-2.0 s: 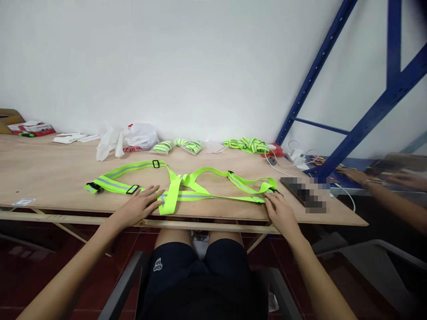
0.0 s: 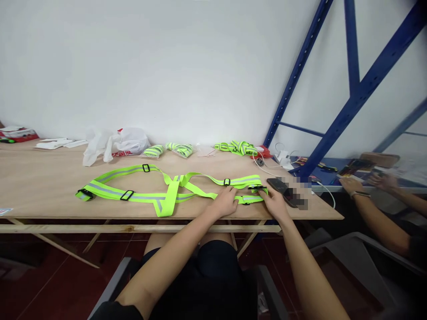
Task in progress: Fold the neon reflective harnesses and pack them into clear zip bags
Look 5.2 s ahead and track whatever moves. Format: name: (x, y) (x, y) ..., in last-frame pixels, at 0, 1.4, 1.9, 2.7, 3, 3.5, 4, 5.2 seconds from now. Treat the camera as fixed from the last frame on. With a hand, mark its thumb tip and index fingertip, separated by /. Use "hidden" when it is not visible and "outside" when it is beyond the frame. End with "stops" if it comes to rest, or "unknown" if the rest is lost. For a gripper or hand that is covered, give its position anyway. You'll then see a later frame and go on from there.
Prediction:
neon reflective harness with black buckle: (180, 183) (177, 181) (179, 181) (182, 179) (182, 178) (191, 188) (190, 185) (195, 178)
left hand: (235, 200)/(239, 194) (239, 173)/(224, 176) (247, 198)/(246, 195) (231, 186)/(232, 190) (231, 183)/(233, 184) (222, 176)/(230, 172) (215, 156)/(213, 155) (213, 165)/(209, 167)
right hand: (258, 191)/(257, 191) (268, 196)/(270, 193) (267, 196)/(269, 193) (269, 196)/(270, 192) (269, 196)/(271, 192) (269, 195)/(270, 191) (266, 195)/(268, 191) (250, 194)/(249, 191)

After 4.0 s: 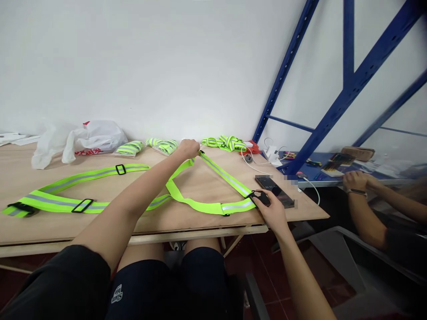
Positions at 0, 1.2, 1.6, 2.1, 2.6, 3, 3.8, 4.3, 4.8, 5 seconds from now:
neon reflective harness with black buckle: (171, 188) (177, 179) (178, 177) (174, 176) (171, 173) (172, 174) (157, 175) (162, 175) (164, 177) (160, 174)
left hand: (200, 154)/(198, 152) (198, 164)/(194, 166) (197, 166)/(197, 169) (181, 163)/(186, 159) (180, 148)/(176, 148) (159, 155)/(165, 152) (161, 145)/(163, 145) (166, 148)/(165, 148) (156, 159)/(158, 159) (144, 168)/(148, 169)
right hand: (254, 197)/(256, 191) (237, 197)/(236, 192) (201, 166)/(198, 161) (199, 169)/(198, 165) (199, 168)/(200, 165) (199, 168)/(199, 166) (199, 168)/(199, 168) (200, 168)/(200, 168) (205, 167)/(202, 166) (191, 166)/(189, 166)

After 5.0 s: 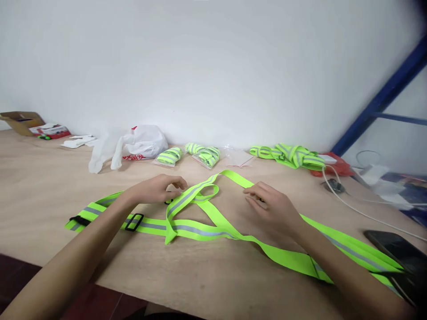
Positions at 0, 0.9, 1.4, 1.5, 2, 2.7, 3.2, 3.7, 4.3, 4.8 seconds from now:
neon reflective harness with black buckle: (203, 204) (209, 206) (216, 210) (211, 211) (204, 219) (194, 223) (194, 224) (171, 232) (166, 212) (164, 220)
left hand: (183, 192)/(187, 191) (171, 233)/(169, 242) (166, 224)/(157, 228) (162, 220)/(151, 223) (157, 212)/(147, 208) (136, 224)/(136, 225) (137, 226)/(143, 218) (128, 208)/(132, 208) (138, 230)/(141, 212) (122, 228)/(129, 212)
right hand: (248, 197)/(242, 196) (227, 231)/(227, 236) (228, 241)/(225, 232) (232, 240)/(228, 231) (288, 268)/(278, 244) (333, 319)/(312, 275) (330, 310)/(316, 277) (193, 241)/(190, 245) (167, 210)/(171, 225) (179, 233)/(182, 239)

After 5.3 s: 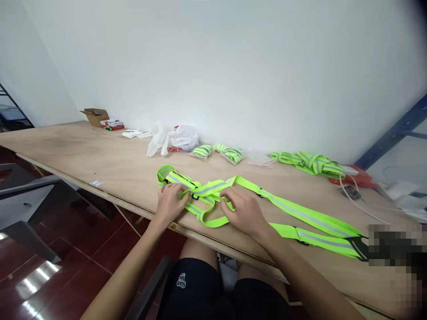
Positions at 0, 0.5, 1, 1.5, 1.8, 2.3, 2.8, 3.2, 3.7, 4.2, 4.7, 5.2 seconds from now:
neon reflective harness with black buckle: (212, 193) (207, 186) (212, 195) (214, 184) (215, 181) (226, 199) (248, 200) (223, 204) (209, 193) (226, 196) (218, 192) (234, 195)
left hand: (187, 192)/(187, 193) (185, 185)/(185, 191) (180, 185)/(178, 192) (187, 184)/(184, 192) (187, 184)/(183, 192) (177, 180)/(175, 188) (183, 173)/(181, 177) (220, 179)/(211, 149) (141, 137)/(140, 139) (145, 183)/(145, 178) (228, 238)/(226, 214) (241, 247)/(233, 217)
right hand: (223, 198)/(220, 199) (204, 194)/(204, 195) (232, 203)/(229, 201) (201, 197)/(196, 195) (201, 196)/(200, 198) (257, 183)/(256, 185) (311, 151)/(313, 158) (208, 136)/(215, 147) (246, 246)/(239, 219) (291, 248)/(281, 226) (226, 197)/(221, 193) (243, 182)/(244, 185)

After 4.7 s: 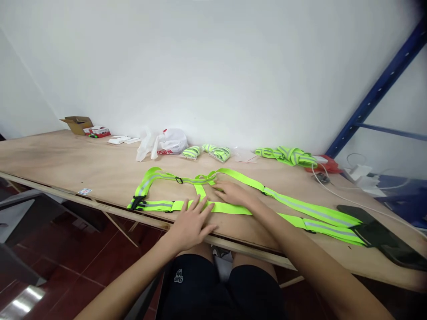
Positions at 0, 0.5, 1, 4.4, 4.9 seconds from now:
neon reflective harness with black buckle: (207, 188) (224, 191) (221, 182) (231, 185) (227, 183)
left hand: (217, 227)/(215, 207) (229, 233)/(222, 209) (206, 181)/(208, 180) (151, 196)/(150, 191) (128, 174)/(139, 174)
right hand: (215, 192)/(210, 189) (230, 178)/(231, 180) (229, 180)/(223, 175) (364, 228)/(366, 237) (363, 222)/(364, 231)

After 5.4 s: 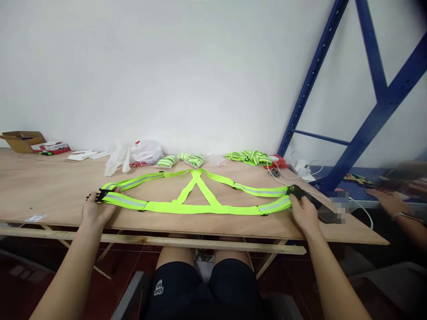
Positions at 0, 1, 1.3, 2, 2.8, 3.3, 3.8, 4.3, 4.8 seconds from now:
neon reflective harness with black buckle: (197, 185) (201, 188) (202, 188) (202, 188) (202, 190) (202, 191) (207, 194) (208, 191) (215, 193)
left hand: (103, 186)/(111, 184) (195, 211)/(197, 201) (200, 208)/(203, 198) (200, 209)/(202, 199) (166, 218)/(171, 206) (164, 212)/(170, 201) (169, 220)/(175, 211) (213, 229)/(221, 218) (220, 221)/(225, 218)
right hand: (290, 195)/(291, 201) (225, 211)/(221, 202) (222, 207)/(218, 198) (221, 209)/(217, 201) (248, 217)/(244, 203) (248, 215)/(238, 204) (257, 225)/(252, 216) (233, 183)/(242, 185) (227, 170)/(232, 172)

